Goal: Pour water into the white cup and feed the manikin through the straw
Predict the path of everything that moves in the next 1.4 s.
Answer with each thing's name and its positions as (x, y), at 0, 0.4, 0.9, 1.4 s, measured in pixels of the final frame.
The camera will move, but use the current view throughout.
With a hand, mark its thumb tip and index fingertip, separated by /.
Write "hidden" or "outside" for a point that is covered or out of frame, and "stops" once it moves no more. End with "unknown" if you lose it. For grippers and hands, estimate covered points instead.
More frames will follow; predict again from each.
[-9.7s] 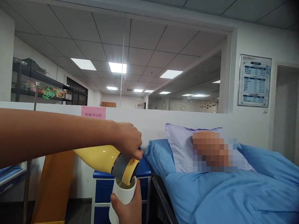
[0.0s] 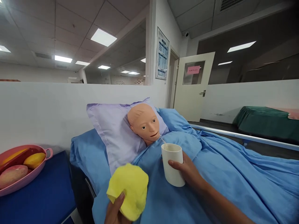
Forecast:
white cup: (173, 164) (170, 159) (169, 159) (170, 161)
right hand: (167, 159)/(167, 152) (165, 155)/(164, 149) (164, 154)/(163, 148) (167, 156)/(162, 151)

